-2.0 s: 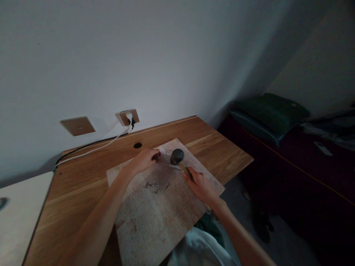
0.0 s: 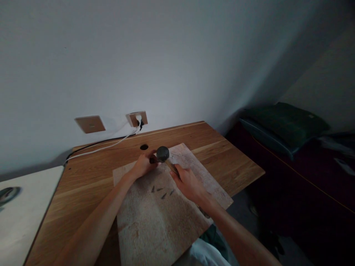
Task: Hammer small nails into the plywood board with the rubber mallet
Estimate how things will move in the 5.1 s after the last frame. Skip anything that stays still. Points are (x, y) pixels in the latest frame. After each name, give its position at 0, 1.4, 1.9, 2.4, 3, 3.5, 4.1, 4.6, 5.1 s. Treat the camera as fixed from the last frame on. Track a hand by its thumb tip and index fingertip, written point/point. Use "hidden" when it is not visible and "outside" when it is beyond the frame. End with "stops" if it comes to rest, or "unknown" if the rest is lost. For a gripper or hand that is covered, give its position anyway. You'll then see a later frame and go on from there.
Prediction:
rubber mallet: (171, 166) (187, 175) (186, 175) (186, 174) (175, 172) (165, 169) (165, 170) (178, 176) (178, 176)
small nail: (158, 161) (168, 160) hidden hidden hidden hidden hidden hidden hidden
small nail: (172, 192) (172, 190) (154, 162) stops
left hand: (157, 164)/(160, 154) (167, 188)/(175, 187) (151, 164)/(155, 163) (152, 166)/(155, 164) (152, 166)/(155, 160) (150, 166)/(153, 160) (152, 165)/(155, 160) (147, 164)/(142, 167) (145, 187)/(147, 188)
right hand: (172, 172)/(171, 174) (188, 181)/(186, 185) (188, 181)/(185, 185) (188, 181)/(187, 186) (176, 179)/(175, 183) (166, 175)/(165, 176) (167, 176)/(165, 178) (180, 183)/(177, 185) (180, 182)/(178, 185)

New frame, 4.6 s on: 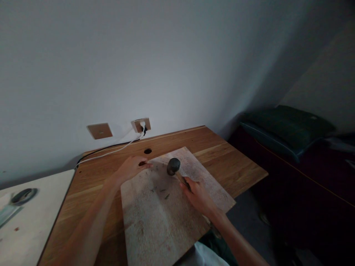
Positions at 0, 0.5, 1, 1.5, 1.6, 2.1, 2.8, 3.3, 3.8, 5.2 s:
rubber mallet: (180, 177) (180, 177) (180, 177) (180, 177) (180, 177) (180, 177) (163, 173) (162, 174) (162, 174) (180, 179)
small nail: (154, 190) (153, 188) (148, 168) (150, 169) (151, 169) (153, 168) (150, 170) (149, 170) (149, 171) hidden
small nail: (163, 190) (163, 190) (163, 190) (163, 190) (163, 190) (163, 190) (163, 190) (163, 190) (163, 190) (143, 169)
left hand: (150, 166)/(145, 169) (148, 189)/(150, 189) (144, 172)/(146, 172) (148, 171)/(150, 174) (149, 171)/(151, 173) (152, 171)/(152, 171) (150, 172)/(152, 167) (150, 171)/(152, 164) (150, 171)/(153, 164) (138, 174)/(140, 173)
right hand: (182, 183)/(180, 186) (182, 183)/(180, 186) (181, 183)/(180, 185) (182, 183)/(180, 185) (181, 183)/(180, 185) (181, 184)/(180, 187) (163, 178)/(163, 181) (162, 179)/(162, 182) (163, 180)/(162, 181) (182, 185)/(181, 189)

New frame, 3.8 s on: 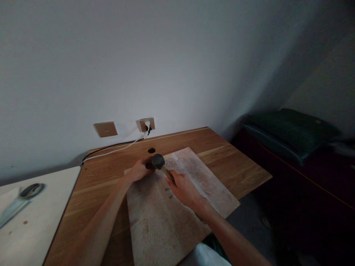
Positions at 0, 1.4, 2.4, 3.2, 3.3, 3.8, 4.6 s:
rubber mallet: (167, 173) (185, 178) (185, 179) (176, 177) (171, 175) (163, 176) (163, 175)
small nail: (167, 189) (147, 167) (152, 166) (151, 169) (150, 169) stops
left hand: (154, 170)/(158, 162) (143, 172)/(145, 171) (153, 170)/(151, 169) (148, 172)/(150, 170) (147, 173)/(150, 170) (147, 173)/(151, 163) (148, 172)/(151, 166)
right hand: (168, 179)/(167, 180) (186, 185)/(185, 189) (186, 185)/(184, 187) (176, 183)/(177, 189) (170, 180)/(171, 185) (163, 181)/(162, 185) (164, 181)/(163, 182)

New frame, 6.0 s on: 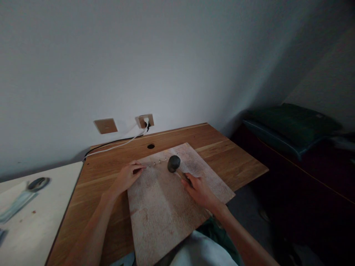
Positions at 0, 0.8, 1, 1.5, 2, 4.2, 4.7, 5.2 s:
rubber mallet: (181, 175) (175, 174) (163, 170) (157, 171) (155, 172) (190, 186) (189, 185) (235, 157)
left hand: (141, 169)/(146, 169) (143, 169)/(145, 168) (141, 170)/(145, 168) (141, 171)/(144, 163) (140, 170)/(142, 163) unknown
right hand: (183, 180)/(182, 180) (176, 179)/(175, 184) (162, 176)/(161, 181) (156, 176)/(156, 177) (154, 177)/(154, 177) (188, 186)/(189, 182) stops

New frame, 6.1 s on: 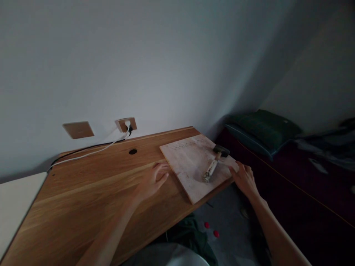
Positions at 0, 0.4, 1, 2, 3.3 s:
plywood board: (196, 165) (199, 164) (161, 191) (156, 194) (156, 194)
left hand: (168, 175)/(171, 168) (191, 194)/(194, 185) (128, 178)/(132, 174) (135, 163)/(139, 166) (148, 160)/(146, 159)

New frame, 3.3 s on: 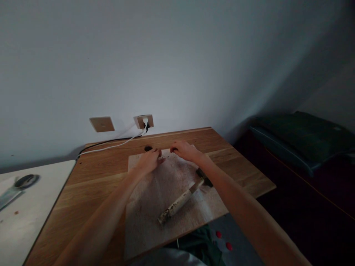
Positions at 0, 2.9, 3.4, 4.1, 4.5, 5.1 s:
rubber mallet: (191, 191) (191, 191) (191, 191) (191, 191) (191, 191) (215, 204)
plywood board: (169, 196) (116, 208) (162, 201) (171, 199) stops
right hand: (174, 152)/(170, 154) (173, 204)/(167, 192) (213, 188)/(207, 182) (205, 204)/(198, 196) (197, 208)/(190, 197) (220, 204)/(213, 192)

